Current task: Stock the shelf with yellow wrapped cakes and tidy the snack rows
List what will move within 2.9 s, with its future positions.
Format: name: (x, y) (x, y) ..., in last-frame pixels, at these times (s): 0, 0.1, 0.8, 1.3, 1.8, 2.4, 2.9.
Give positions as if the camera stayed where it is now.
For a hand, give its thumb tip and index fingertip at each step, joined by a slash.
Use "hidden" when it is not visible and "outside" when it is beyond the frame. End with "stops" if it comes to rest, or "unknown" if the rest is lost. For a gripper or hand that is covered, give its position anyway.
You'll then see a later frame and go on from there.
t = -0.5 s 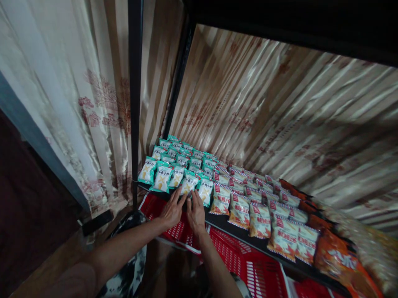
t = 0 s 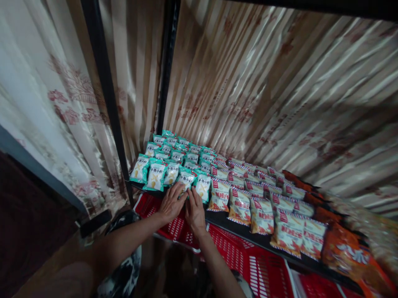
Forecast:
left hand: (183, 200)/(189, 194) (184, 198)/(190, 194) (187, 197)/(191, 190) (186, 197)/(191, 190) (184, 199)/(189, 187) (160, 177)/(154, 166) (162, 178)/(159, 167)
right hand: (188, 202)/(188, 189) (191, 203)/(191, 189) (198, 201)/(202, 188) (196, 200)/(199, 188) (187, 201)/(188, 190) stops

